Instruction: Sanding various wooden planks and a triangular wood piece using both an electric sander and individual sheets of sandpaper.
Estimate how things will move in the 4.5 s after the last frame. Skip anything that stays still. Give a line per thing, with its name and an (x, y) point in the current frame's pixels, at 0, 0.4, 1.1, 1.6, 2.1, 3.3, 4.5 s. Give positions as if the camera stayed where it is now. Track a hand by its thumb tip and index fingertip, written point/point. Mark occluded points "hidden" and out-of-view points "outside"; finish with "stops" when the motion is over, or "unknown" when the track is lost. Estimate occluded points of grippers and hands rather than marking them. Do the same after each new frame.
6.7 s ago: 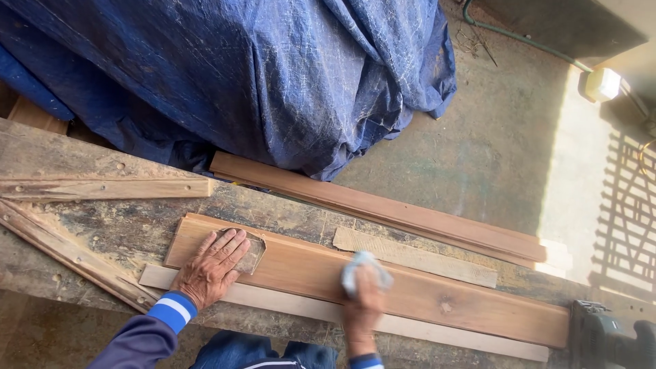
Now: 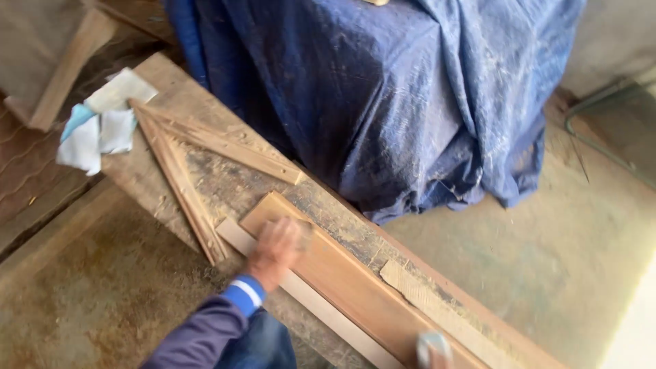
wide wooden plank with a knot: (374, 311) (374, 311) (374, 311) (374, 311) (392, 305) (337, 283) (290, 252)
folded blue-white sandpaper sheet: hidden (403, 325) (284, 217) (320, 264) (400, 353) (374, 306) (239, 200)
worn brown sanding pad: (296, 237) (282, 224) (120, 96) (134, 117) stops
left hand: (310, 254)/(311, 237) (275, 234)/(287, 213) (112, 112)/(130, 86) (177, 150)/(188, 135) (263, 200)/(256, 188) (173, 190)/(163, 179) (179, 211)/(165, 215)

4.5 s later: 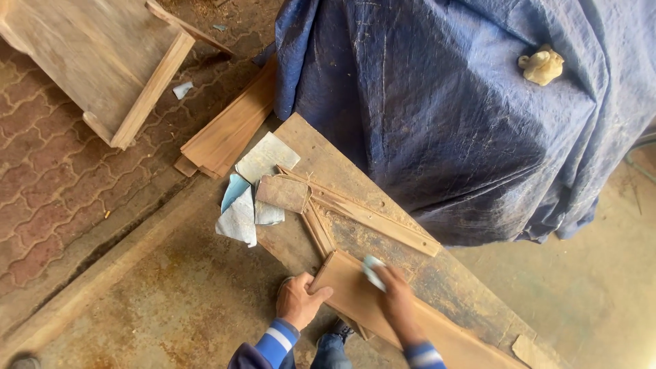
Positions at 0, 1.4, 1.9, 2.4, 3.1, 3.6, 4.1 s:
wide wooden plank with a knot: (451, 343) outside (477, 347) (453, 337) (497, 364) (492, 367) outside
folded blue-white sandpaper sheet: (374, 272) (452, 329) (422, 296) (363, 271) (444, 318) (340, 256) (451, 348)
left hand: (331, 289)/(314, 290) (329, 287)/(316, 287) (330, 288)/(317, 291) (332, 290)/(316, 291) (327, 286)/(314, 289) (328, 287)/(312, 285) (332, 272)/(317, 268)
right hand: (384, 284)/(374, 268) (449, 332)/(448, 325) (425, 303)/(422, 296) (374, 274)/(363, 265) (445, 318)/(434, 307) (360, 260)/(350, 256) (451, 355)/(451, 347)

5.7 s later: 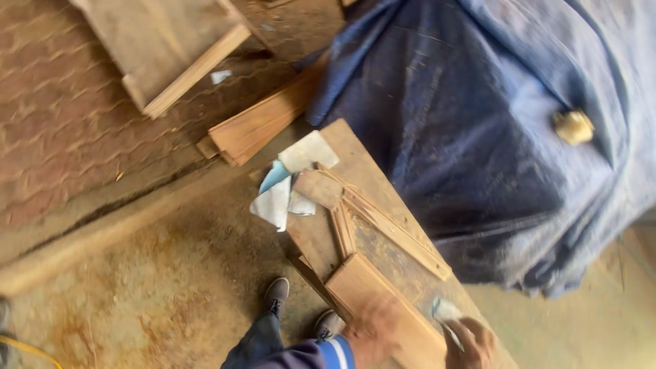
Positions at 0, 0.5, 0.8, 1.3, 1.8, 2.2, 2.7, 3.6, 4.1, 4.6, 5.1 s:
wide wooden plank with a knot: (415, 343) (415, 351) (415, 356) (414, 362) outside outside outside outside outside stops
folded blue-white sandpaper sheet: (447, 317) (342, 256) (351, 242) (410, 274) (355, 325) (388, 363) outside outside outside outside outside
right hand: (448, 328)/(452, 320) (347, 276)/(334, 268) (358, 266)/(352, 259) (422, 284)/(411, 266) (349, 338)/(343, 324) outside/(371, 354) outside outside outside outside outside

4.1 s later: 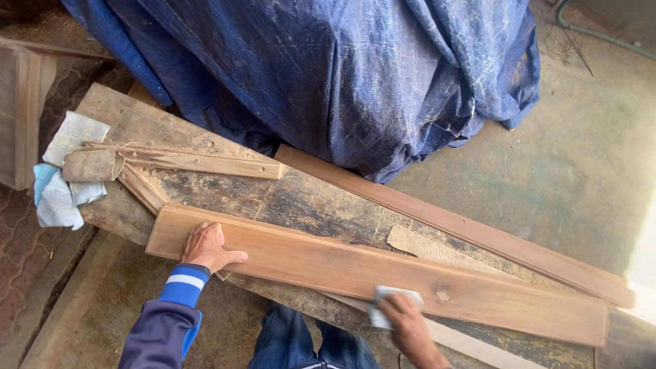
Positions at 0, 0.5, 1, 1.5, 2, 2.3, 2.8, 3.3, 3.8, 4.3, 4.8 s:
wide wooden plank with a knot: (374, 275) (372, 273) (372, 273) (364, 270) (359, 270) (343, 269) (365, 273) (360, 272) (363, 272) (360, 271) (358, 270)
folded blue-white sandpaper sheet: (394, 304) (457, 321) (316, 275) (322, 276) (328, 239) (374, 249) (455, 262) (502, 276) (436, 288) (407, 291) (422, 291)
left hand: (243, 258)/(219, 244) (245, 256)/(219, 243) (244, 254)/(219, 242) (244, 253)/(218, 241) (242, 253)/(220, 239) (243, 254)/(220, 242) (278, 268)/(260, 258) (294, 279)/(276, 265) stops
right hand: (388, 315)/(377, 302) (456, 328)/(444, 314) (310, 278)/(309, 268) (310, 286)/(312, 270) (319, 246)/(313, 231) (363, 262)/(354, 245) (443, 276)/(434, 260) (497, 293)/(490, 276) (427, 303)/(424, 288) (396, 304)/(398, 288) (405, 294)/(415, 283)

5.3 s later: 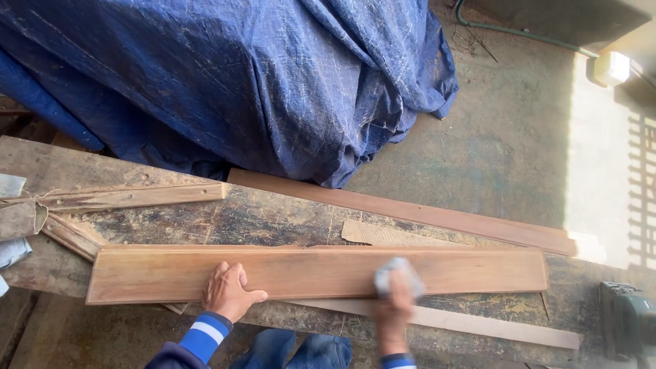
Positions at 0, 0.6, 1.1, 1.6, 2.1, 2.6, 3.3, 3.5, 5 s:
wide wooden plank with a knot: (320, 274) (319, 272) (332, 276) (317, 277) (292, 279) (280, 281) (338, 273) (344, 273) (322, 269)
folded blue-white sandpaper sheet: (399, 278) (346, 261) (405, 259) (372, 237) (279, 247) (260, 245) (388, 248) (375, 249) (586, 257)
left hand: (263, 296)/(239, 286) (263, 294)/(240, 285) (266, 297)/(243, 288) (268, 297)/(245, 287) (270, 294)/(247, 285) (268, 293)/(246, 283) (355, 289)/(338, 285) stops
right hand: (385, 282)/(391, 269) (339, 274)/(336, 255) (412, 271)/(404, 259) (377, 242)/(375, 234) (289, 246)/(279, 244) (274, 247)/(262, 241) (406, 252)/(393, 246) (394, 252)/(388, 248) (594, 258)/(588, 255)

